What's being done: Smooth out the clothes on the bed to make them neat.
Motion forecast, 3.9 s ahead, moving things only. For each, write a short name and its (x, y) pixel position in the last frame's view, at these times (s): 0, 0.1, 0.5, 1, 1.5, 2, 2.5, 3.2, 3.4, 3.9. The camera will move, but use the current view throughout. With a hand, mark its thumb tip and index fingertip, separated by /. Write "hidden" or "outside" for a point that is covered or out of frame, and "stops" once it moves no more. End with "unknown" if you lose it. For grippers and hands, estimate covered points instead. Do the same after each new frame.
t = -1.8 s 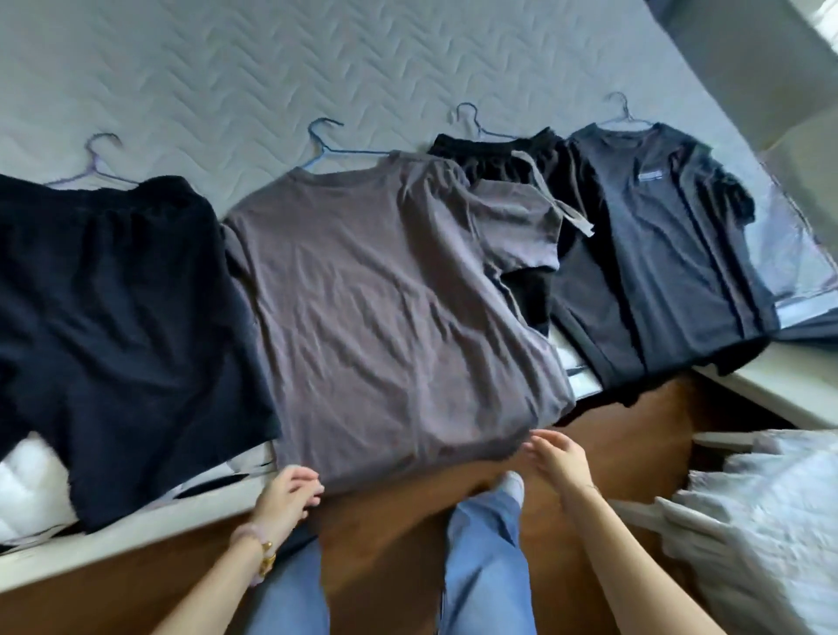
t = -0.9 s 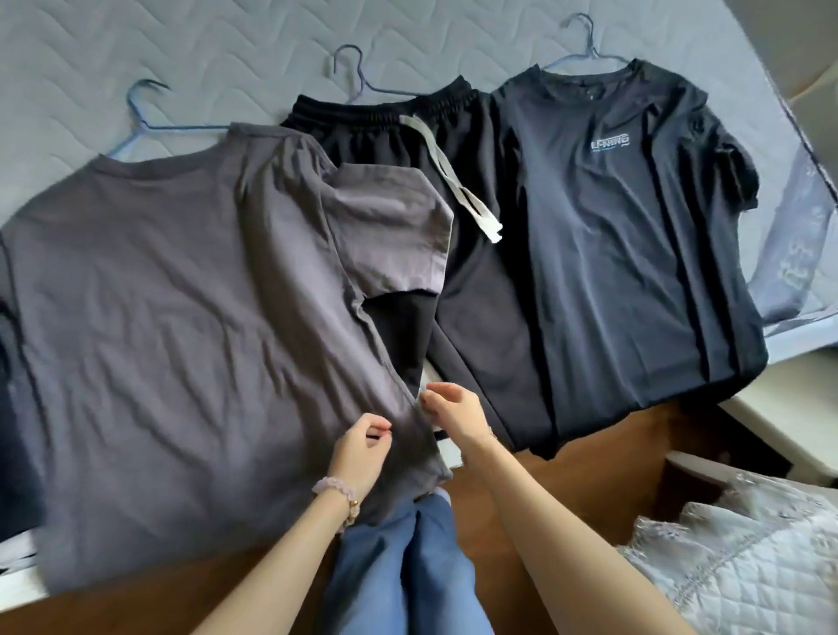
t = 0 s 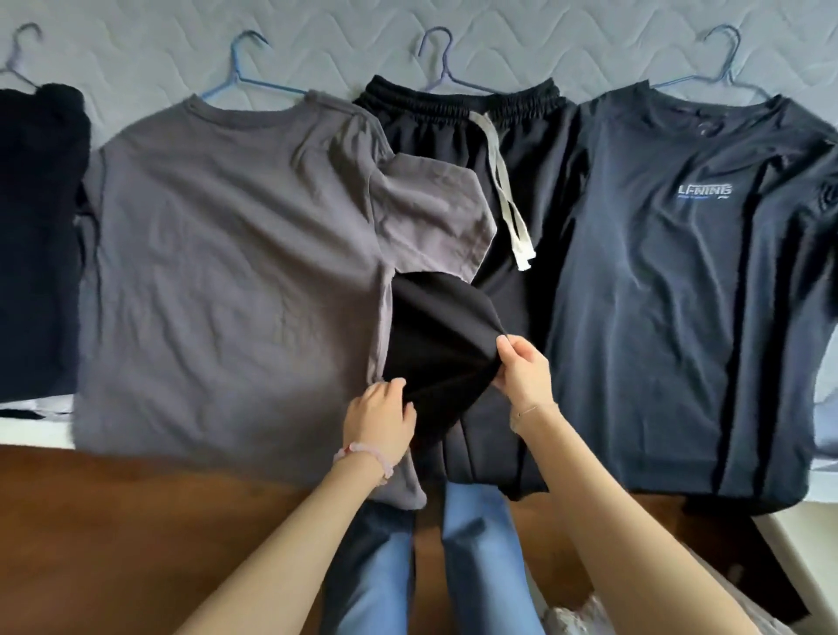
black drawstring pants on purple hanger: (471, 301) (474, 301) (473, 297) (473, 303) (454, 320) (435, 325) (448, 323) (461, 324) (462, 325) (458, 337)
left hand: (411, 394)/(407, 376) (389, 396)/(387, 387) (396, 374)/(374, 363) (433, 500)/(403, 502) (401, 516)/(378, 466) (306, 472)/(322, 457) (313, 478)/(330, 470) (392, 450)/(408, 453) (396, 437)/(415, 439) (320, 463)/(318, 447)
right hand: (493, 343)/(485, 350) (505, 328)/(494, 334) (503, 330)/(493, 334) (467, 369)/(462, 370) (393, 457)/(377, 419) (363, 475)/(360, 483) (428, 489)/(428, 503) (434, 450)/(414, 448) (424, 451)/(401, 448) (478, 440)/(471, 438)

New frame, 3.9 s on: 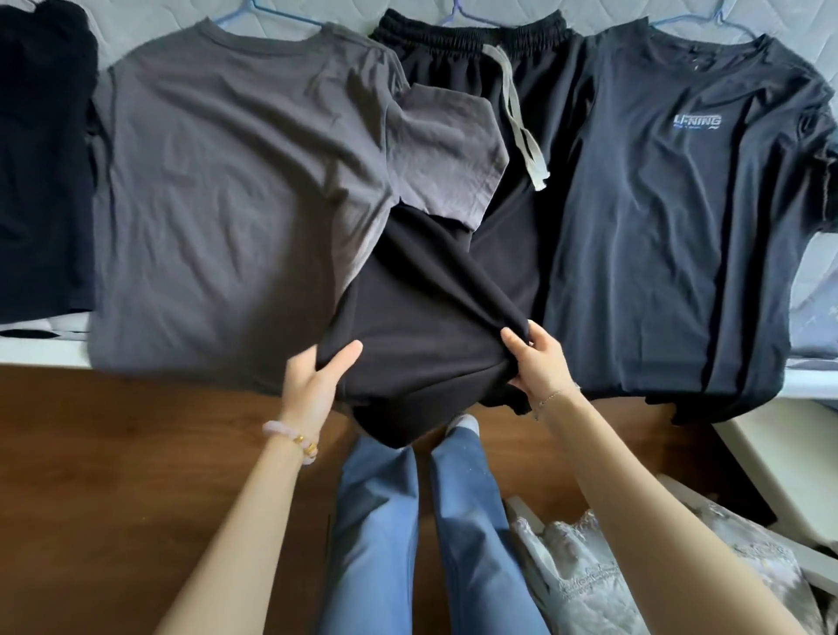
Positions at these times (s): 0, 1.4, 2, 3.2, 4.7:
black drawstring pants on purple hanger: (478, 242) (429, 310) (464, 259) (476, 219) (486, 184)
left hand: (358, 341)/(354, 331) (311, 512)/(305, 496) (311, 444)/(320, 436) (311, 271)/(299, 267) outside
right hand: (500, 330)/(494, 326) (414, 507)/(427, 490) (474, 451)/(474, 436) (480, 235)/(486, 237) (592, 16)/outside

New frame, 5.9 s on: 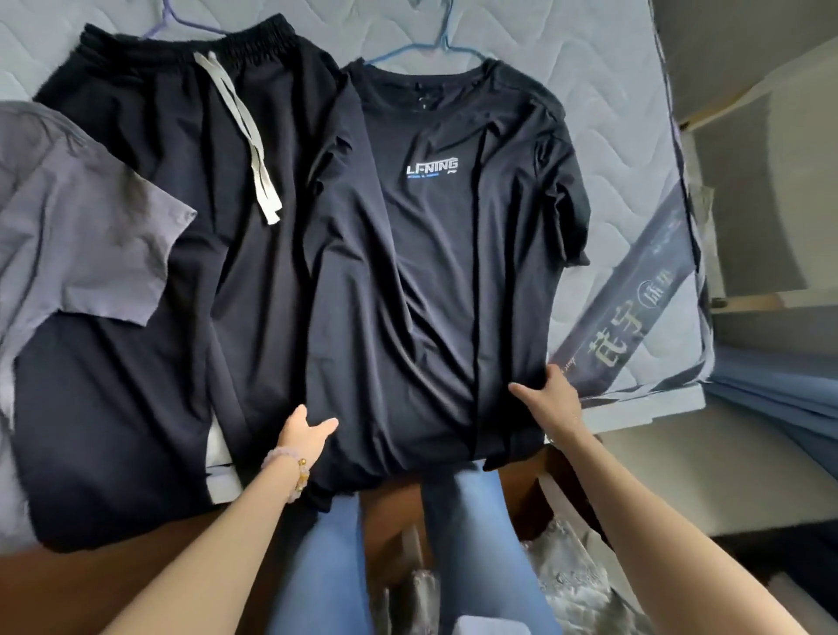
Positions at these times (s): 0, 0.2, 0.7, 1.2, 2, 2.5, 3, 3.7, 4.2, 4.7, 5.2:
black Li-Ning T-shirt on blue hanger: (432, 268) (431, 268) (459, 268) (453, 267) (462, 280) (466, 280) (480, 285) (482, 285) (487, 284) (487, 282) (479, 279)
left hand: (334, 420)/(307, 409) (333, 418)/(309, 417) (336, 429)/(324, 451) (356, 455)/(338, 455) (345, 473)/(333, 483) (349, 471)/(340, 457) (403, 259)/(403, 246) (330, 175)/(332, 181) (295, 187)/(289, 181) (267, 161)/(247, 160) (302, 151)/(288, 144)
right hand: (509, 384)/(528, 380) (515, 393)/(518, 396) (658, 369)/(653, 389) (585, 417)/(607, 403) (695, 406)/(705, 419) (681, 375)/(674, 368) (624, 204)/(627, 199) (644, 168)/(643, 191) (668, 174)/(671, 165) (713, 133)/(731, 135) (613, 133)/(617, 111)

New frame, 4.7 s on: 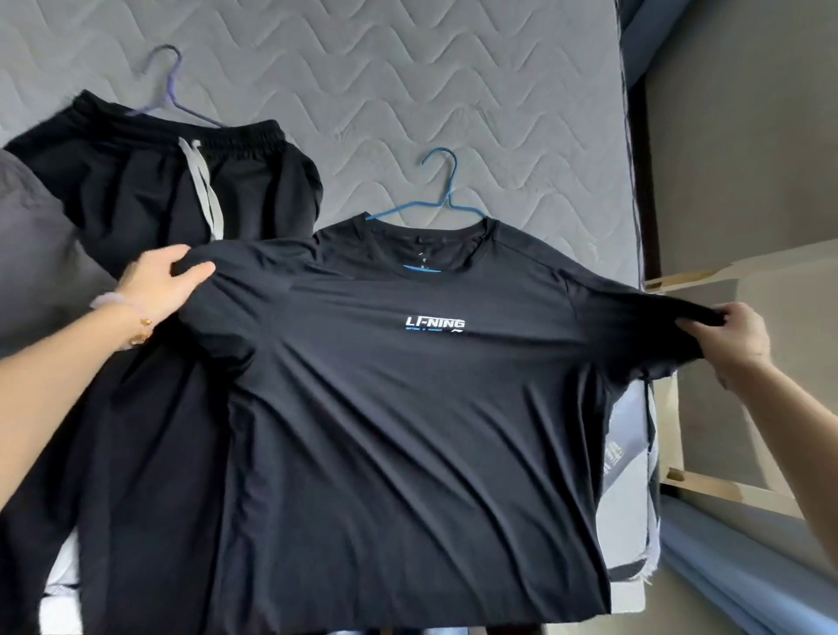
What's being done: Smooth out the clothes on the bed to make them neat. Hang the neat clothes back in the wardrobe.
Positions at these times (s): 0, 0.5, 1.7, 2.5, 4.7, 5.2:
black Li-Ning T-shirt on blue hanger: (426, 419) (422, 411) (436, 375) (447, 362) stops
left hand: (211, 261)/(196, 252) (259, 251)/(249, 239) (358, 175)/(355, 178) (263, 389)/(274, 369) outside outside
right hand: (673, 320)/(692, 324) (578, 294)/(586, 271) (583, 215)/(577, 214) (529, 367)/(521, 354) outside outside

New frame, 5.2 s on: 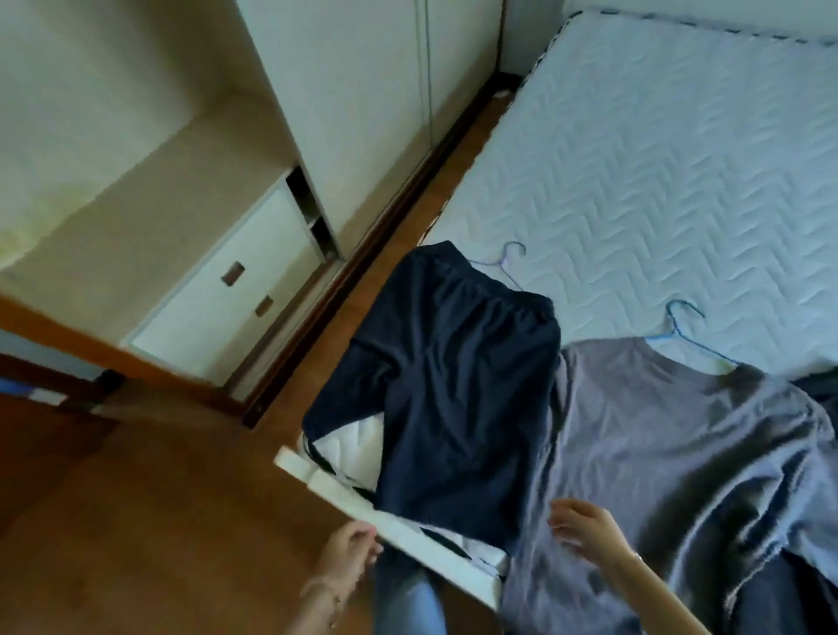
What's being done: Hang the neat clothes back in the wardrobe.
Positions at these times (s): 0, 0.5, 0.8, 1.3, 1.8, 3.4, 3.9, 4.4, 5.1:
navy shorts on purple hanger: (445, 380) (445, 380) (456, 368) (441, 375) (459, 413) (794, 603) (745, 552) (750, 572) (807, 618)
black drawstring pants on purple hanger: (786, 596) (786, 596) (786, 596) (786, 596) (786, 596) (786, 596) (786, 596) outside outside
left hand: (371, 525)/(381, 533) (438, 265)/(442, 258) (456, 260)/(456, 246) (457, 267)/(451, 266) (466, 349)/(456, 352) outside outside outside outside
right hand: (557, 518)/(547, 516) (552, 444)/(549, 434) (583, 453)/(582, 438) (582, 474)/(578, 463) (611, 545)/(605, 525) outside outside outside outside

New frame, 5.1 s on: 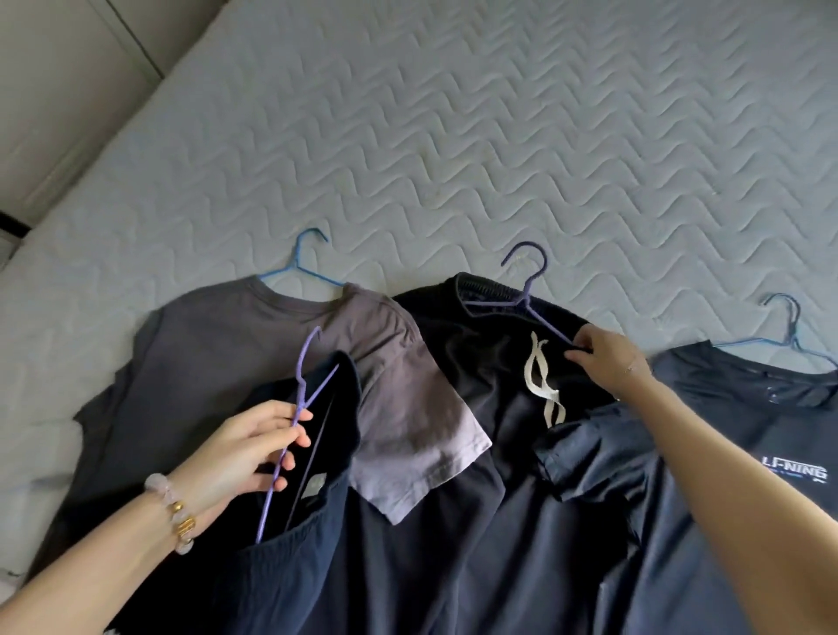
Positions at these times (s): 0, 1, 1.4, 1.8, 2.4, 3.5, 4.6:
black drawstring pants on purple hanger: (511, 484) outside hidden hidden hidden hidden outside

